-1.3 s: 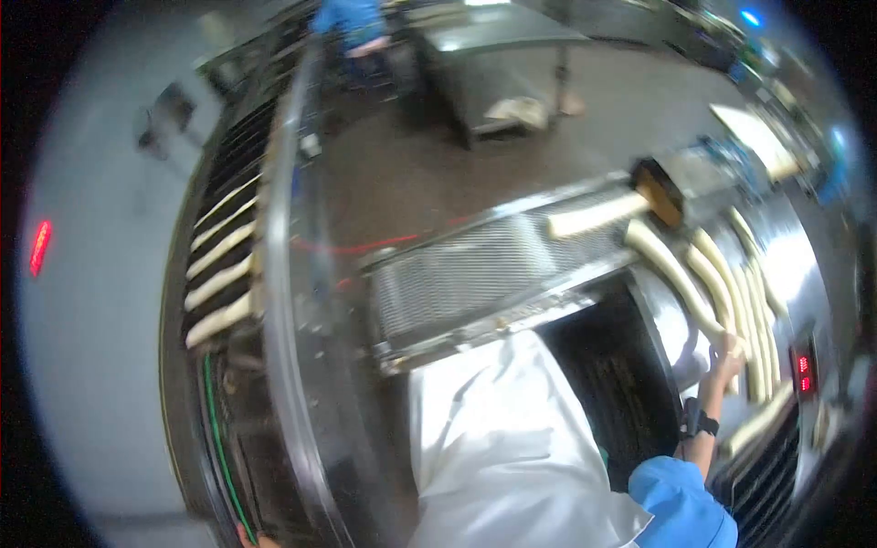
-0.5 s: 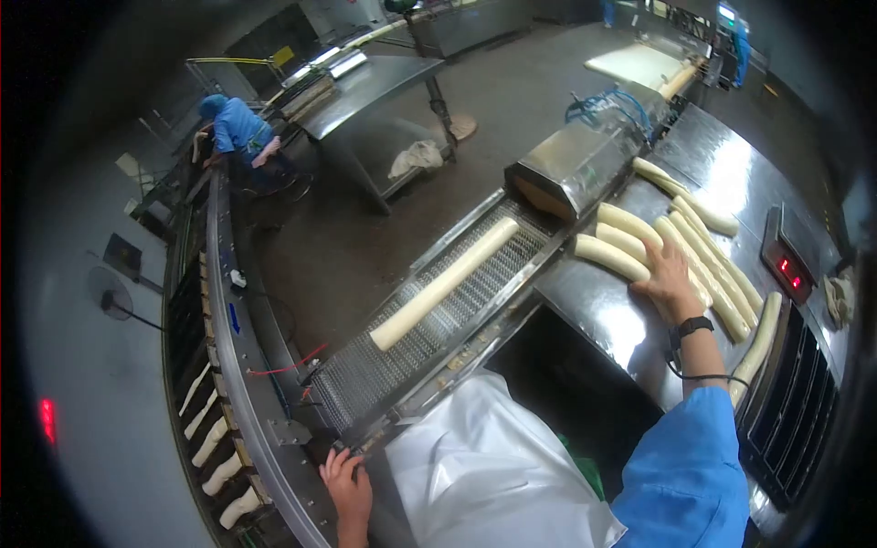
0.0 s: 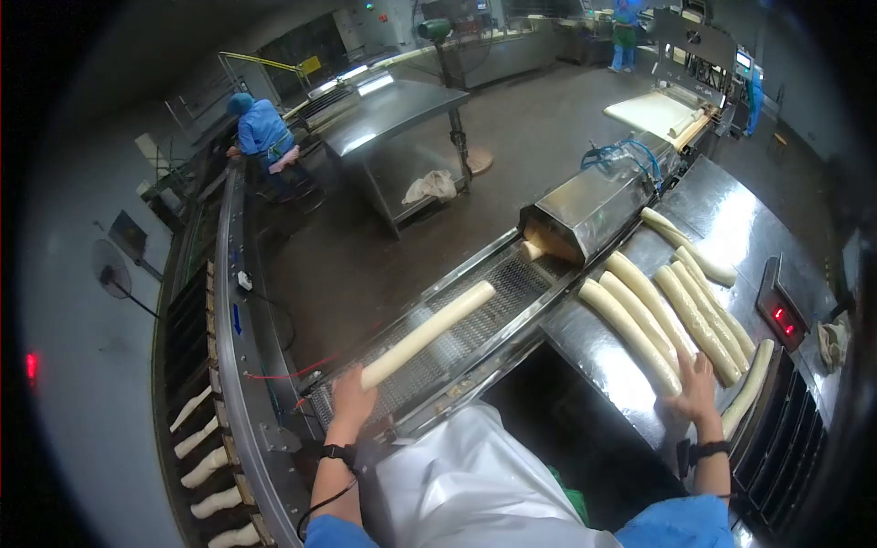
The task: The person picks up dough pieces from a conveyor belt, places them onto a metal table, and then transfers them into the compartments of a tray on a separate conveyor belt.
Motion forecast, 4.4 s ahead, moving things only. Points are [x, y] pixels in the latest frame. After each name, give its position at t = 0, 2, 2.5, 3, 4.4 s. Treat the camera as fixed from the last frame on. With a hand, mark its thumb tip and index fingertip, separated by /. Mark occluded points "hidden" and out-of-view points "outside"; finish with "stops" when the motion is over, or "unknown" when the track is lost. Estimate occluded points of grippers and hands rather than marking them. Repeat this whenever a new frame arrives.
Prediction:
long pale dough piece: [632, 334] [473, 420] [153, 508] [185, 529] [185, 529]
long pale dough piece: [643, 318] [461, 398] [158, 447] [209, 483] [230, 512]
long pale dough piece: [655, 301] [445, 384] [148, 426] [193, 466] hidden
long pale dough piece: [428, 333] [196, 495] stops
long pale dough piece: [532, 251] [532, 251] [532, 251] [346, 384] [176, 499]
long pale dough piece: hidden hidden hidden [425, 340] [421, 314]
left hand: [376, 389]/[363, 364] [232, 488]/[230, 478] [263, 519]/[264, 509] [273, 518]/[272, 508] [234, 496]/[237, 504]
right hand: [666, 400]/[684, 349] [487, 349]/[488, 326] [117, 366]/[119, 350] [333, 394]/[329, 384] [417, 334]/[406, 321]

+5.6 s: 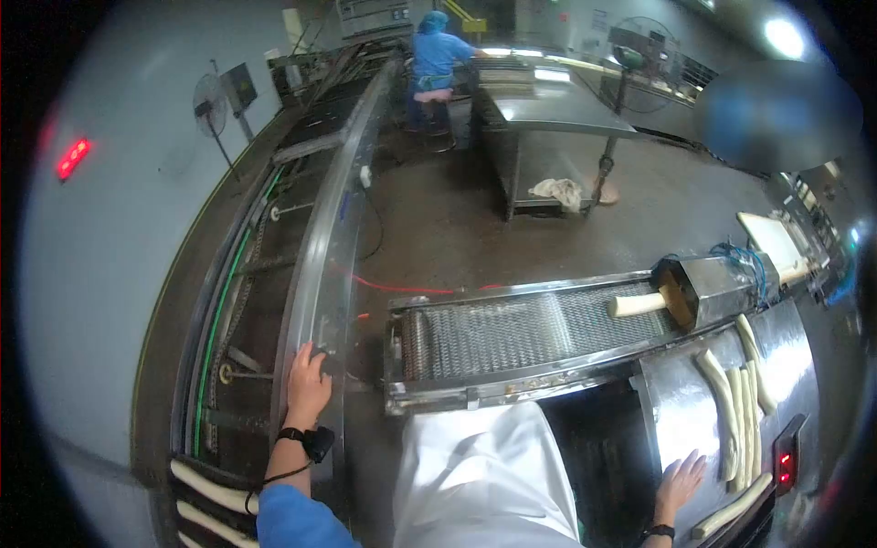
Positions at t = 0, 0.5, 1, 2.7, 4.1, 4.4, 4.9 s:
long pale dough piece: [733, 510] [733, 510] [733, 510] [770, 475] hidden hidden hidden
long pale dough piece: hidden hidden hidden [634, 308] [675, 412] [676, 400] [676, 400]
long pale dough piece: hidden hidden hidden hidden [563, 314] [538, 315] [500, 315]
left hand: [324, 376]/[323, 359] [326, 366]/[322, 349] [327, 364]/[324, 348] [338, 389]/[333, 372] [503, 340]/[505, 312] [493, 337]/[487, 309] [476, 336]/[466, 321]
right hand: [681, 463]/[699, 453] [671, 409]/[691, 397] [622, 343]/[639, 325] [789, 469]/[783, 461] [697, 434]/[718, 417] [681, 486]/[708, 465] [679, 445]/[712, 431]

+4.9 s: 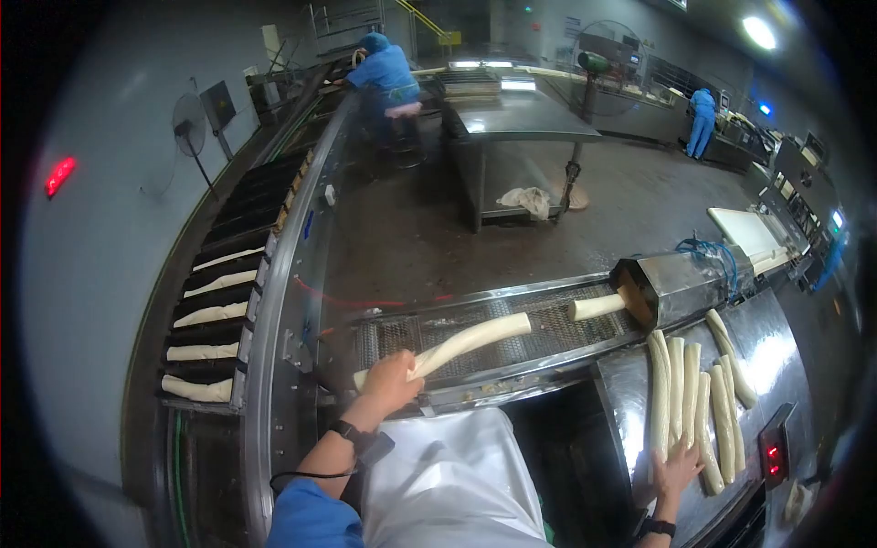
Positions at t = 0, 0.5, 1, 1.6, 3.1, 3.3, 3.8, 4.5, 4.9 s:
long pale dough piece: [691, 397] [691, 397] [691, 397] [691, 397] [659, 375] [635, 363] [230, 224] [192, 282] [192, 282]
long pale dough piece: [676, 390] [676, 390] [676, 390] [676, 390] [642, 370] [617, 354] [232, 233] [185, 291] [185, 291]
long pale dough piece: [659, 395] [659, 395] [659, 395] [659, 395] [621, 378] [593, 362] [280, 227] [217, 332] [205, 346]
long pale dough piece: [449, 348] [409, 333] [346, 235] [235, 244] [235, 244] [202, 319] [196, 341] [195, 372] [167, 336]
long pale dough piece: [599, 306] [599, 306] [599, 306] [599, 306] [222, 264] [200, 299] stops
long pale dough piece: hidden hidden hidden hidden [534, 278] [534, 278] [534, 278] [466, 275] [419, 256]
left hand: [420, 383]/[409, 369] [398, 364]/[394, 366] [319, 215]/[337, 215] [378, 253]/[379, 242] [229, 273]/[229, 270] [218, 311]/[210, 314] [212, 334]/[204, 335] [200, 377]/[200, 383] [218, 340]/[210, 342]
right hand: [655, 453]/[691, 434] [625, 461]/[657, 421] [614, 447]/[646, 420] [601, 441]/[634, 411] [584, 419]/[607, 404] [577, 369]/[583, 367] [238, 213]/[249, 206] [411, 283]/[416, 267] [398, 255]/[406, 246]

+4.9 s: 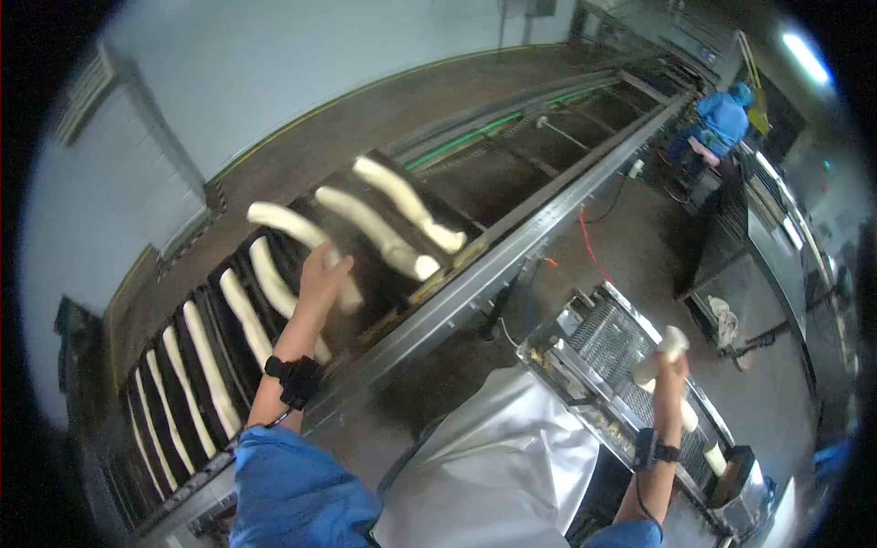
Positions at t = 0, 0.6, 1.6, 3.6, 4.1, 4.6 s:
long pale dough piece: [310, 241] [276, 289] hidden hidden hidden hidden
long pale dough piece: [665, 359] outside stops
long pale dough piece: [715, 459] [715, 459] [717, 476] outside stops
long pale dough piece: hidden hidden hidden [697, 441] [697, 441] [665, 397]
left hand: [343, 258]/[324, 244] [325, 305]/[317, 284] [490, 318]/[505, 311] unknown
right hand: [662, 355]/[669, 345] outside [691, 513]/[696, 512] unknown

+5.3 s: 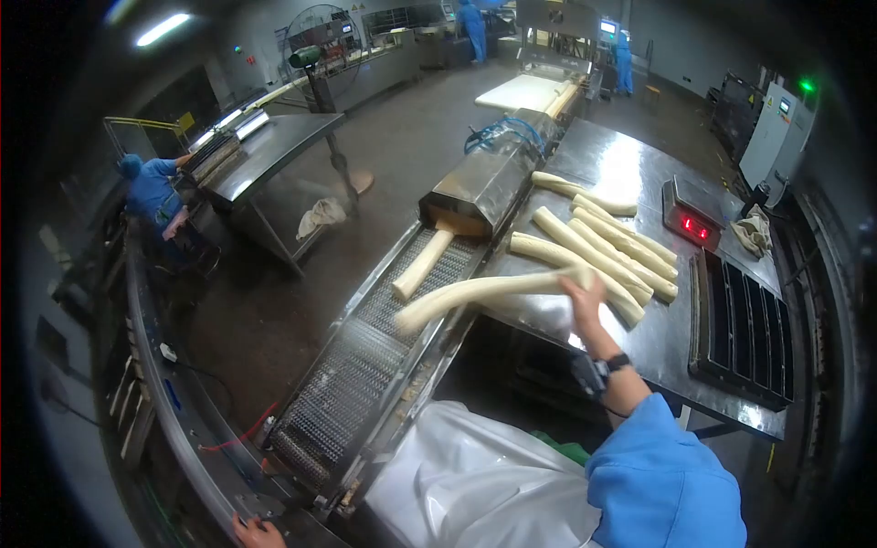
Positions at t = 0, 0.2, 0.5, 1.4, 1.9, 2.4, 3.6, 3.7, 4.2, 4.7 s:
black five-compartment baking tray: [741, 329] [741, 329] [741, 329] [741, 329] [741, 329] [741, 329] [650, 331] [629, 330] [622, 321] [303, 440]
long pale dough piece: [486, 288] [575, 272] [549, 247] stops
long pale dough piece: [422, 264] [422, 264] [422, 264] [422, 264] [426, 282] [580, 266] [613, 240] stops
left hand: [263, 522]/[252, 519] [264, 529]/[258, 527] [267, 526]/[261, 524] [260, 514]/[251, 511] [334, 396]/[315, 388] [605, 324]/[572, 297] [635, 339]/[605, 334] [611, 350]/[574, 339] [569, 359]/[535, 333] outside
right hand: [559, 282]/[569, 279] [619, 315]/[639, 303] [605, 303]/[621, 269] [616, 323]/[620, 278] [616, 331]/[612, 309] [591, 223]/[573, 214] [710, 291]/[700, 276] [716, 300]/[723, 290] [721, 367]/[722, 367] [437, 308]/[432, 289]

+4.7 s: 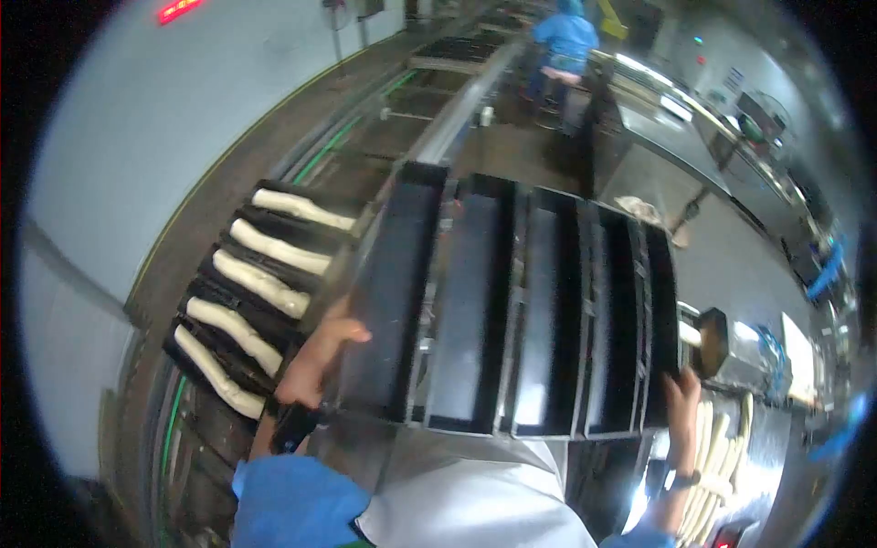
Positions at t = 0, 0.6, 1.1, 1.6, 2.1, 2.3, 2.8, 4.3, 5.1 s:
black five-compartment baking tray: [514, 308] [294, 287] [303, 235] [482, 128] stops
long pale dough piece: [723, 443] [723, 443] [723, 443] [723, 443] [723, 443] [723, 443] [723, 443] [654, 395] [308, 240]
long pale dough piece: [728, 440] [728, 440] [728, 440] [728, 440] [728, 440] [728, 440] [728, 440] [635, 399] [283, 282]
long pale dough piece: [722, 442] [722, 442] [722, 442] [722, 442] [722, 442] [722, 442] [722, 442] [615, 394] [298, 325]
long pale dough piece: [558, 289] [558, 289] [501, 269] [675, 339] [699, 458] [712, 449] [712, 449] [593, 382] [229, 354]
long pale dough piece: [689, 333] [689, 333] [689, 333] [689, 333] [609, 302] [595, 297] [655, 382] [570, 371] [215, 397]
long pale dough piece: hidden hidden hidden hidden [715, 345] [715, 345] [715, 345] [715, 345] [572, 283]
left hand: [362, 335]/[377, 294] [245, 397]/[242, 388] [237, 310]/[235, 303] [394, 208]/[387, 171] [579, 304]/[590, 278] [575, 301]/[587, 280] [669, 373]/[665, 376] [588, 380]/[593, 363] [232, 412]/[216, 383]
right hand: [664, 380]/[671, 368] [473, 236]/[478, 227] [504, 277]/[513, 265] [682, 371]/[679, 362] [640, 527]/[674, 528] [647, 511]/[680, 522] [706, 454]/[709, 457] [642, 402]/[639, 380] [507, 271]/[514, 248]

